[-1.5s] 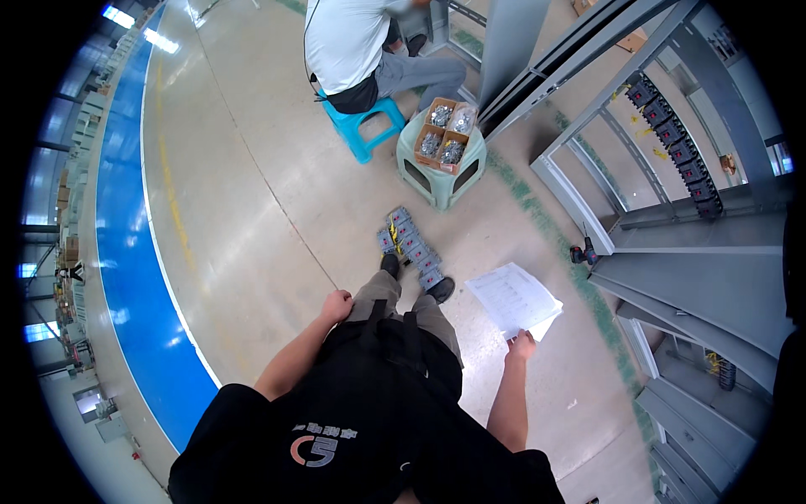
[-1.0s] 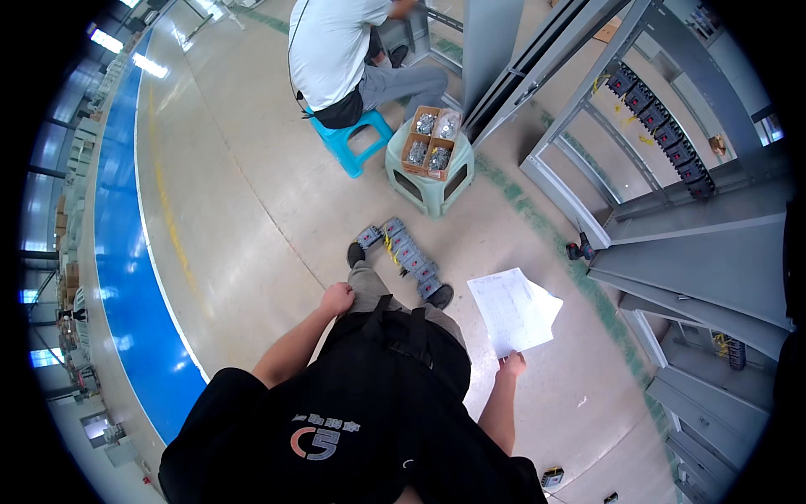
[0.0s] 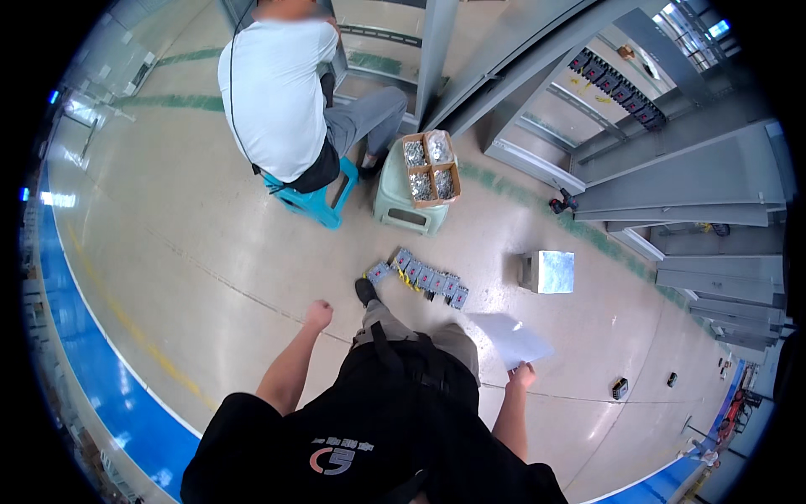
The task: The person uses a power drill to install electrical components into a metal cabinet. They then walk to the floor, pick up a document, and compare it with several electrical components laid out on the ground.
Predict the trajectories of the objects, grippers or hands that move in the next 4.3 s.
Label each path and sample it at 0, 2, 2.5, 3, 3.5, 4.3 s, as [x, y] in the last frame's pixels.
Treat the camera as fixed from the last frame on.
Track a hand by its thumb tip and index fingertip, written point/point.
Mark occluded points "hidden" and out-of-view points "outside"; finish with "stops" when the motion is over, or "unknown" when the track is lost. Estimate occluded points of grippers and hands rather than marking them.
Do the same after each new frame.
white paper document: [510, 339] [488, 351] [473, 386] [473, 399] [497, 383] [537, 354]
left hand: [329, 307]/[330, 308] [354, 304]/[351, 305] [375, 304]/[375, 304] [351, 321]/[349, 318] [440, 363]/[434, 357] [403, 363]/[403, 362]
right hand: [522, 361]/[523, 359] [492, 386]/[490, 383] [473, 399]/[477, 397] [468, 430]/[470, 430] [513, 424]/[513, 423] [550, 379]/[553, 375]

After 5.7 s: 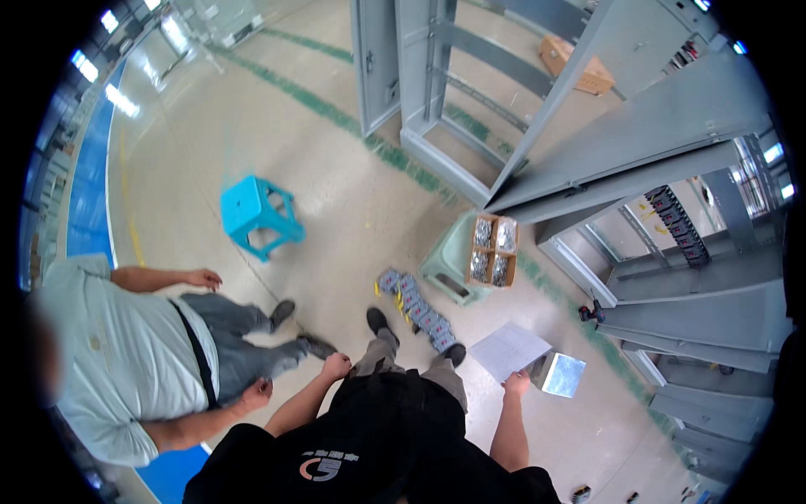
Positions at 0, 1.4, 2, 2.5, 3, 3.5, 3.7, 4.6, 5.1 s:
white paper document: [509, 352] [444, 288] [448, 242] [444, 256] [453, 229] [459, 212] [471, 213] [479, 224] [466, 244]
left hand: [349, 360]/[350, 361] [312, 297]/[314, 302] [297, 260]/[301, 266] [287, 242]/[292, 245] [296, 241]/[302, 244] [319, 271]/[324, 275] [337, 271]/[341, 276] [354, 259]/[356, 263] [325, 242]/[328, 247]
right hand: [514, 372]/[518, 369] [461, 321]/[465, 319] [463, 273]/[466, 273] [458, 285]/[464, 287] [472, 259]/[474, 258] [493, 234]/[494, 234] [504, 237]/[506, 237] [504, 246]/[505, 246] [491, 261]/[492, 261]

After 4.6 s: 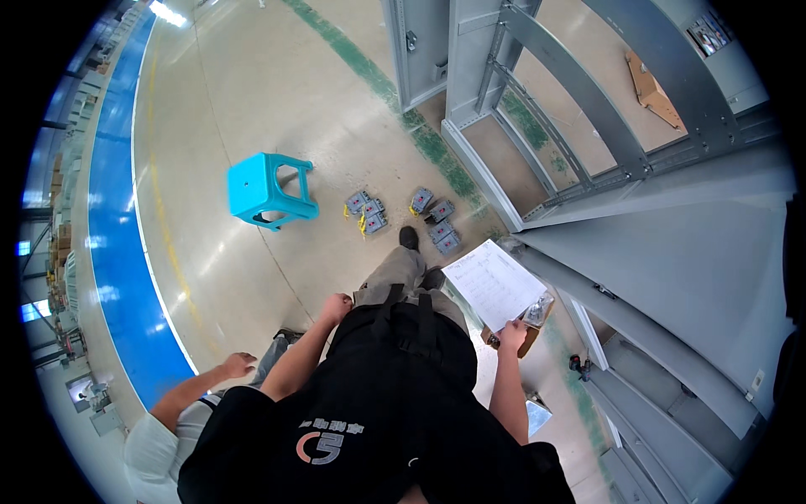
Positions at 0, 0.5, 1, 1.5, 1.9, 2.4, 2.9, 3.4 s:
white paper document: [494, 285] [473, 299] [447, 257] [421, 259] [439, 247] [473, 226] [480, 249] [460, 283]
left hand: [349, 301]/[350, 302] [321, 279]/[324, 281] [273, 218]/[278, 220] [250, 217]/[254, 222] [272, 218]/[277, 221] [300, 197]/[304, 201] [305, 186]/[309, 190] [334, 168]/[335, 174]
right hand: [509, 321]/[511, 318] [490, 329]/[492, 327] [449, 293]/[454, 291] [417, 291]/[422, 290] [439, 288]/[444, 286] [472, 272]/[476, 270] [476, 288]/[479, 287] [444, 324]/[449, 324]

